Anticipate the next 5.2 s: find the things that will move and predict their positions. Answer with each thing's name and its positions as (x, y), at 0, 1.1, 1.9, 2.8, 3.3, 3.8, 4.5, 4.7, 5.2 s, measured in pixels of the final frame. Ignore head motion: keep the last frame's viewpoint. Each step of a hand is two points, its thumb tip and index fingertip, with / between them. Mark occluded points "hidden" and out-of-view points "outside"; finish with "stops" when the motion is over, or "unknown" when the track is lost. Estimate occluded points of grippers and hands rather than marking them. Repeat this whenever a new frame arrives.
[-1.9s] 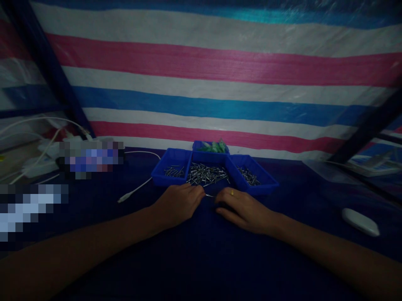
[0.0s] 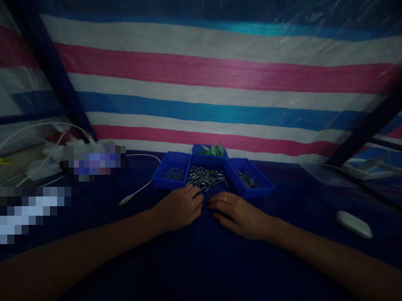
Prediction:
thin metal pin: hidden (205, 200) (205, 199) (212, 203) (214, 206) (212, 208) (211, 204) (212, 204) (214, 207)
left hand: (202, 205)/(202, 203) (203, 206)/(203, 205) (202, 205)/(201, 204) (205, 206)/(209, 202) (213, 212)/(215, 208) (209, 212)/(208, 210) (204, 209)/(203, 210) (205, 207)/(205, 207) (210, 212)/(214, 208)
right hand: (217, 217)/(205, 211) (216, 217)/(206, 211) (217, 216)/(206, 211) (218, 207)/(216, 208) (216, 211)/(216, 214) (216, 213)/(214, 211) (219, 205)/(222, 213) (218, 206)/(218, 211) (217, 211)/(218, 215)

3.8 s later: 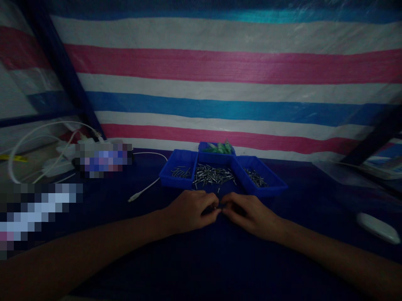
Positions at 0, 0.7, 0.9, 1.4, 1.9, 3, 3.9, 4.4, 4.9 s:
left hand: (217, 211)/(216, 209) (212, 208)/(211, 209) (212, 205)/(213, 206) (219, 211)/(222, 207) (217, 213)/(214, 211) (212, 204)/(211, 204) (212, 201)/(208, 204) (211, 204)/(210, 205) (211, 204)/(210, 205)
right hand: (225, 212)/(222, 210) (227, 204)/(230, 212) (227, 205)/(226, 210) (225, 210)/(226, 214) (225, 211)/(221, 209) (230, 205)/(228, 206) stops

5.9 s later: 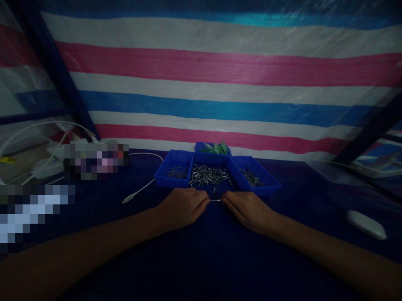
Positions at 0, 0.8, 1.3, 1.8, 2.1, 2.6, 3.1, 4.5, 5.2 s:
right hand: (223, 201)/(226, 208) (223, 204)/(226, 209) (221, 213)/(221, 213) (230, 190)/(244, 158) (220, 213)/(208, 198) (239, 248)/(226, 247) (223, 219)/(216, 216) (223, 218)/(212, 213) (223, 217)/(211, 213)

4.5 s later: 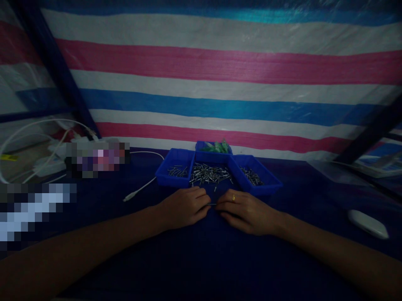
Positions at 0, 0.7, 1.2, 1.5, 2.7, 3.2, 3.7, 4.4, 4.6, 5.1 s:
thin metal pin: (213, 205) (213, 205) (213, 204) (211, 202) (214, 207) (215, 208) (216, 206) (218, 212) (217, 213) (210, 216)
left hand: (210, 207)/(207, 208) (210, 208)/(206, 209) (209, 206)/(206, 206) (208, 206)/(206, 205) (213, 210)/(210, 207) (212, 212)/(205, 210) (207, 207)/(205, 208) (212, 215)/(215, 212) (213, 214)/(215, 212) (209, 216)/(207, 214)
right hand: (224, 216)/(212, 212) (224, 216)/(212, 211) (224, 216)/(213, 212) (224, 216)/(212, 211) (223, 218)/(215, 212) (222, 211)/(222, 214) (225, 210)/(223, 212) (223, 213)/(219, 214) (223, 215)/(219, 216) (222, 215)/(217, 213)

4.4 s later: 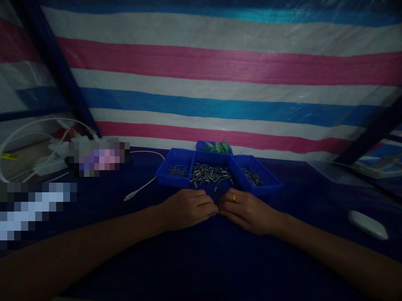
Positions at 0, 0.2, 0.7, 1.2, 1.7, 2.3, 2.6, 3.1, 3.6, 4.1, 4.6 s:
thin metal pin: (218, 212) (217, 213) (210, 216) (215, 209) (216, 207) (213, 216) (216, 210) (216, 209) (216, 206) (218, 206) (216, 203)
left hand: (212, 215)/(215, 212) (213, 214)/(215, 212) (209, 216)/(207, 214) (213, 211)/(208, 209) (212, 211)/(212, 208) (212, 218)/(212, 215) (214, 213)/(209, 210) (214, 213)/(206, 211) (209, 209)/(204, 210) (207, 208)/(204, 210) (208, 204)/(205, 206)
right hand: (223, 213)/(219, 214) (223, 215)/(219, 216) (222, 215)/(217, 213) (224, 212)/(222, 214) (224, 211)/(223, 214) (222, 215)/(219, 212) (222, 215)/(219, 213) (222, 214)/(221, 211) (225, 209)/(226, 213) (228, 210)/(229, 213) (226, 206)/(227, 209)

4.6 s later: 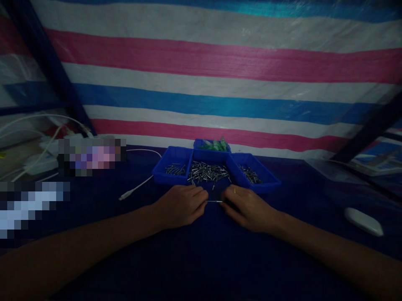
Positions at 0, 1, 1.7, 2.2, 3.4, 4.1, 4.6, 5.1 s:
right hand: (224, 205)/(224, 207) (223, 202)/(222, 205) (224, 202)/(224, 205) (222, 201)/(224, 206) (217, 211)/(206, 198) (224, 211)/(210, 213) (221, 209)/(214, 208) (220, 214)/(207, 210)

